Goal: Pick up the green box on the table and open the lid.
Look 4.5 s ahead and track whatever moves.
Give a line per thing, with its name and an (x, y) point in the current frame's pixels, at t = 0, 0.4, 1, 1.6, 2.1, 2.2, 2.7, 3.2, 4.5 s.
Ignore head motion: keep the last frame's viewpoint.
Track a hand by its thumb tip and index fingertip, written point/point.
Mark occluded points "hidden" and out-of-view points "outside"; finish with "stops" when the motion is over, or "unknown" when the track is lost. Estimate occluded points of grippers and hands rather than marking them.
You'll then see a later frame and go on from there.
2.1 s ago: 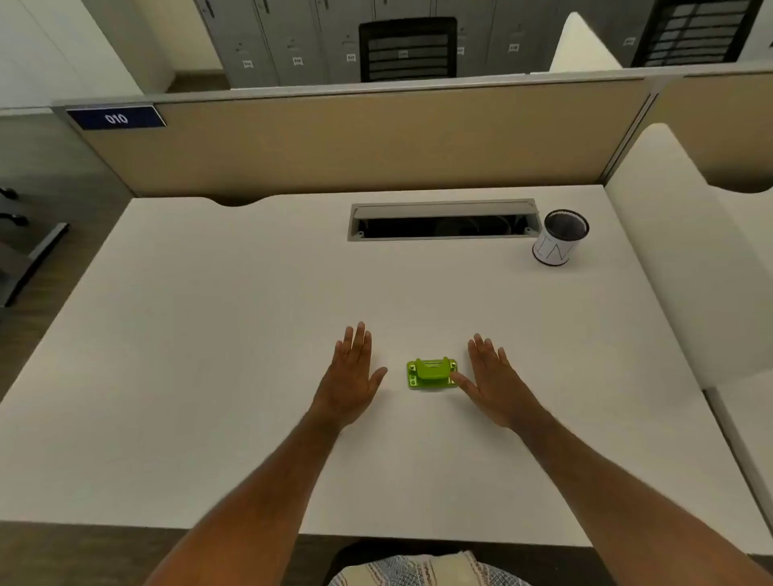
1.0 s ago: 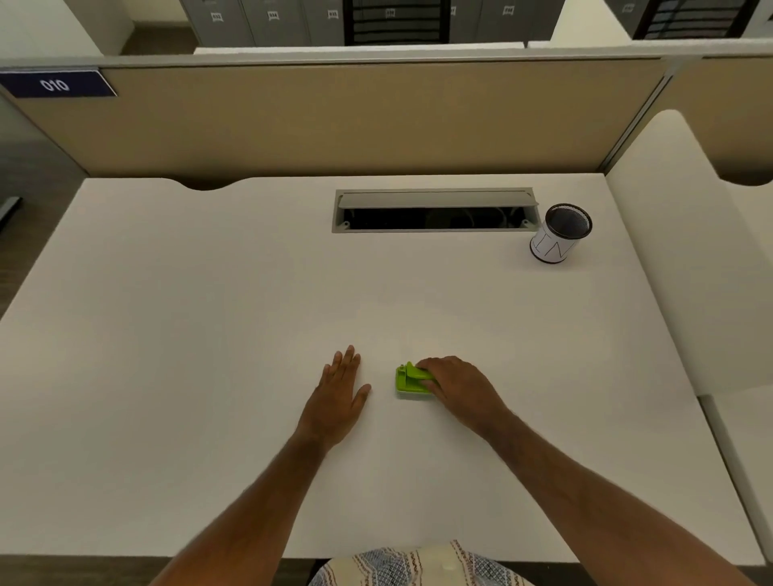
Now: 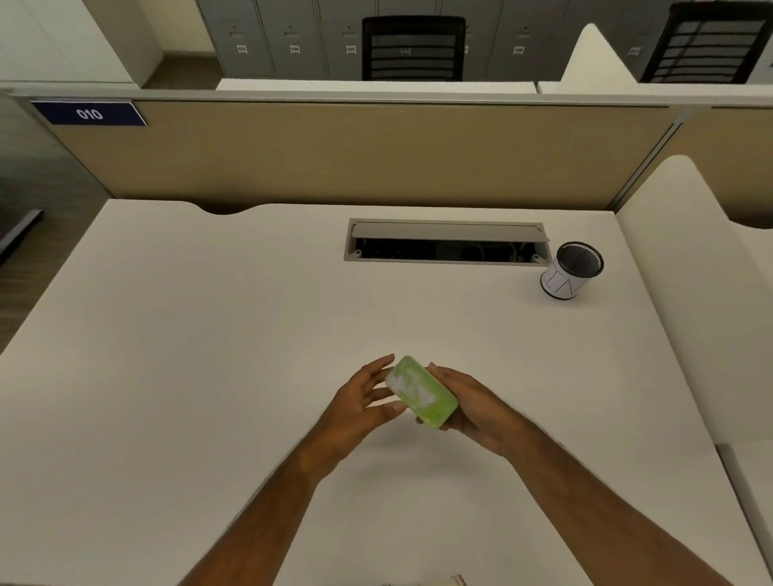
green box (hole punch): (423, 391) (427, 383) (431, 384) (425, 373) (417, 371) (418, 370) (399, 376) (403, 375) (422, 375)
clear plastic lid: (422, 390) (425, 381) (430, 383) (425, 372) (417, 368) (418, 367) (401, 367) (403, 361) (470, 339)
left hand: (404, 401)/(394, 358) (415, 392)/(406, 347) (434, 400)/(418, 356) (426, 388)/(413, 351) (419, 390)/(411, 352) (417, 391)/(410, 352) (418, 391)/(407, 358) (422, 389)/(406, 355) (418, 399)/(403, 354)
right hand: (429, 367)/(409, 382) (428, 350)/(412, 373) (427, 351)/(424, 375) (409, 384)/(414, 364) (402, 392)/(404, 374) (402, 391)/(403, 374) (406, 381)/(395, 368) (416, 366)/(405, 359) (497, 315)/(483, 312)

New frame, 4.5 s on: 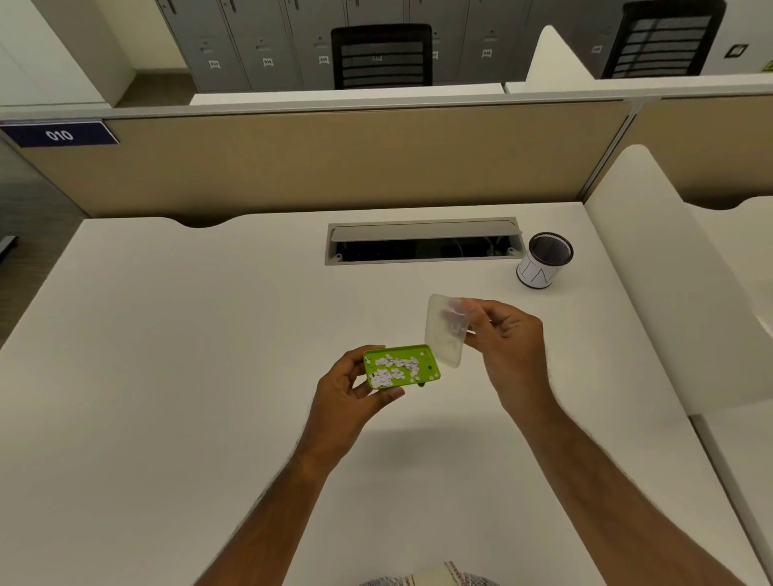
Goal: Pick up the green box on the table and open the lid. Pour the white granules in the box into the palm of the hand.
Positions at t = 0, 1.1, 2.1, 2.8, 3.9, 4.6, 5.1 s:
green box (hole punch): (402, 367) (398, 372) (407, 370) (410, 376) (412, 374) (421, 384) (408, 380)
clear plastic lid: (446, 330) (446, 396) hidden hidden hidden (454, 377) (454, 377)
white paper granules: (394, 371) (390, 377) (400, 374) (431, 382) (428, 389) (427, 400) (426, 406)
left hand: (400, 391)/(383, 349) (394, 398)/(378, 357) (405, 391)/(391, 347) (409, 396)/(400, 346) (426, 394)/(420, 338) (433, 404)/(430, 349) (424, 403)/(424, 351)
right hand: (469, 304)/(457, 303) (455, 365)/(451, 383) (442, 335)/(406, 340) (433, 340)/(398, 344) (419, 353)/(396, 355) (420, 361)/(402, 366) (420, 365)/(394, 370)

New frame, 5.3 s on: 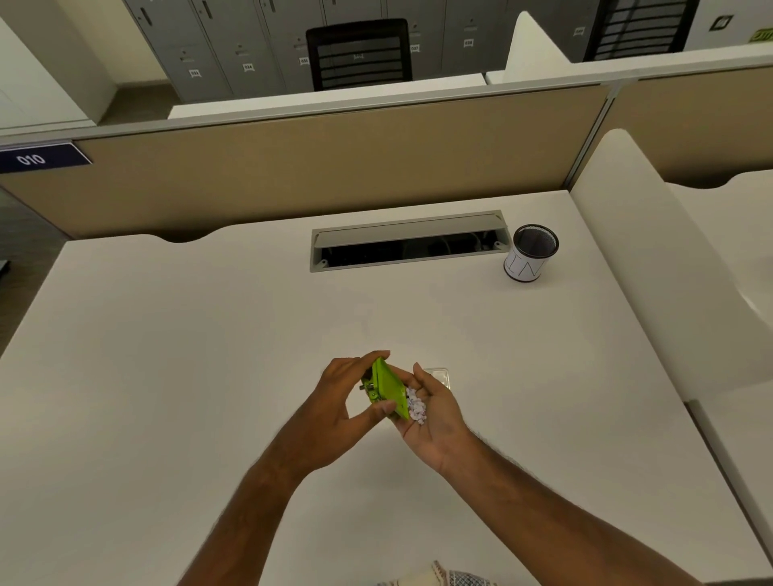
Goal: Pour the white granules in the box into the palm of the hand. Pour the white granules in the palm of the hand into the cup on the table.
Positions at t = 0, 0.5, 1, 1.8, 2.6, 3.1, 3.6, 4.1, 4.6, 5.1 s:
green box (hole punch): (385, 388) (381, 383) (412, 412) (376, 384) (373, 374) (377, 367) (397, 322) (415, 302) stops
white paper granules: (415, 406) (412, 403) (410, 403) (406, 404) (420, 394) (445, 374) (481, 319) (528, 262) (559, 230) (544, 234)
left hand: (390, 402)/(385, 351) (383, 396)/(376, 344) (409, 433)/(431, 385) (376, 405)/(383, 350) (365, 391)/(354, 345) (365, 384)/(354, 345) (387, 337)/(375, 303) (407, 315)/(396, 282) (411, 317)/(400, 283) (413, 313)/(397, 279)
right hand: (411, 369)/(383, 373) (407, 365)/(379, 369) (401, 361)/(371, 371) (398, 367)/(375, 372) (415, 356)/(387, 361) (439, 339)/(410, 342) (480, 289)/(452, 287) (534, 235)/(506, 227) (584, 200)/(539, 198) (571, 192)/(530, 204)

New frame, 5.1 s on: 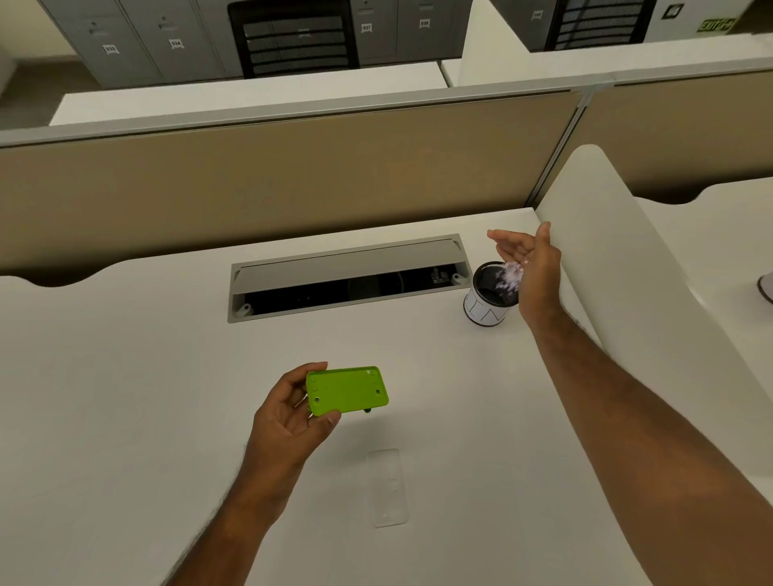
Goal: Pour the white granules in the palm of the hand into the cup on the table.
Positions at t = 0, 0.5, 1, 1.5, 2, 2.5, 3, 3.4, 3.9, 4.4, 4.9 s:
green box (hole punch): (347, 390) (343, 394) (344, 397) (345, 396) (338, 398) (338, 398) (339, 399) (337, 398) (336, 399) (337, 402) (331, 424)
left hand: (344, 412)/(321, 366) (333, 417)/(317, 369) (331, 419)/(318, 372) (334, 417)/(320, 373) (326, 419)/(312, 374) (325, 418)/(312, 373) (324, 418)/(311, 373) (324, 418)/(311, 374) (324, 419)/(311, 375) (324, 422)/(310, 377) (319, 450)/(304, 398)
right hand: (540, 230)/(492, 239) (534, 230)/(483, 240) (494, 241)/(487, 224) (550, 209)/(512, 210) (487, 238)/(476, 225) (557, 220)/(508, 219) (542, 216)/(489, 230) (537, 216)/(488, 238) (531, 218)/(486, 241) (551, 222)/(498, 229) (584, 252)/(510, 246)

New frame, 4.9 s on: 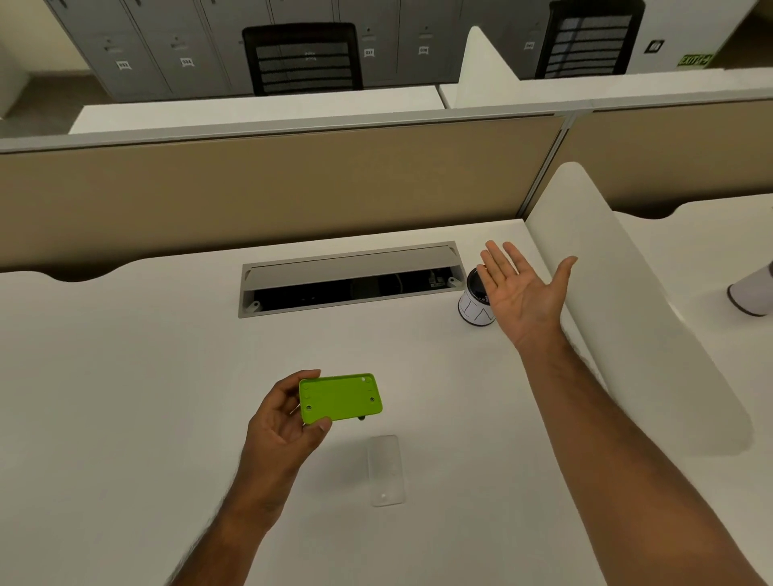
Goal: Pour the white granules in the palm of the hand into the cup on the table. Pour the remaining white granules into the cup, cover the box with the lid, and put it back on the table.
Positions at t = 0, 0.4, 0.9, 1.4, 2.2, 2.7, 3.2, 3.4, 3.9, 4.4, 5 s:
green box (hole punch): (339, 399) (318, 447) (295, 502) (267, 533) (290, 500) (384, 409) (378, 413) (373, 408) (357, 406) (360, 391) (358, 393)
left hand: (328, 421)/(315, 375) (302, 474)/(289, 422) (283, 528)/(264, 480) (245, 567)/(232, 499) (272, 528)/(263, 464) (394, 431)/(403, 371) (389, 442)/(404, 372) (370, 433)/(371, 381) (345, 433)/(331, 383) (350, 419)/(336, 372) (348, 419)/(334, 371)
right hand: (564, 254)/(501, 250) (502, 313)/(466, 318) (389, 454)/(406, 457) (375, 483)/(402, 467) (399, 456)/(413, 447) (421, 353)/(369, 356) (398, 374)/(361, 373) (425, 362)/(384, 356) (528, 279)/(480, 267) (521, 222)/(482, 233) (496, 232)/(494, 221)

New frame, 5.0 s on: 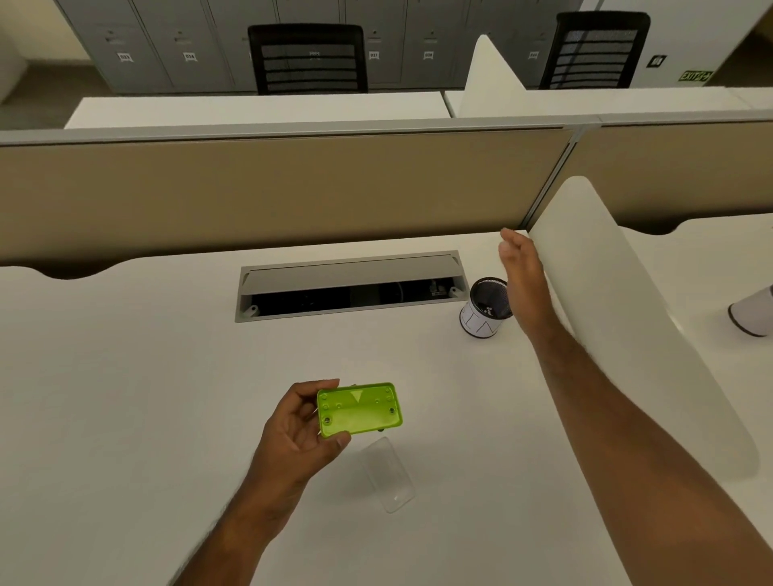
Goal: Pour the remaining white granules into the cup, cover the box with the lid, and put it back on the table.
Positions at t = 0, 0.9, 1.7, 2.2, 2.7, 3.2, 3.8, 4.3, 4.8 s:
green box (hole punch): (359, 410) (306, 511) outside outside (227, 582) (227, 581) (209, 563) (213, 557) (241, 558)
clear plastic lid: (388, 474) (381, 492) outside outside outside outside outside outside outside
left hand: (348, 437)/(334, 386) (290, 547)/(276, 476) outside/(230, 550) outside/(211, 550) outside/(204, 528) outside/(210, 521) outside/(196, 513) outside/(192, 503) outside/(209, 505)
right hand: (503, 245)/(501, 233) (372, 493)/(413, 463) (331, 519)/(326, 515) outside/(232, 565) (276, 582)/(223, 564) (293, 578)/(223, 567) (273, 578)/(219, 545) (274, 537)/(267, 501) (274, 527)/(267, 545)

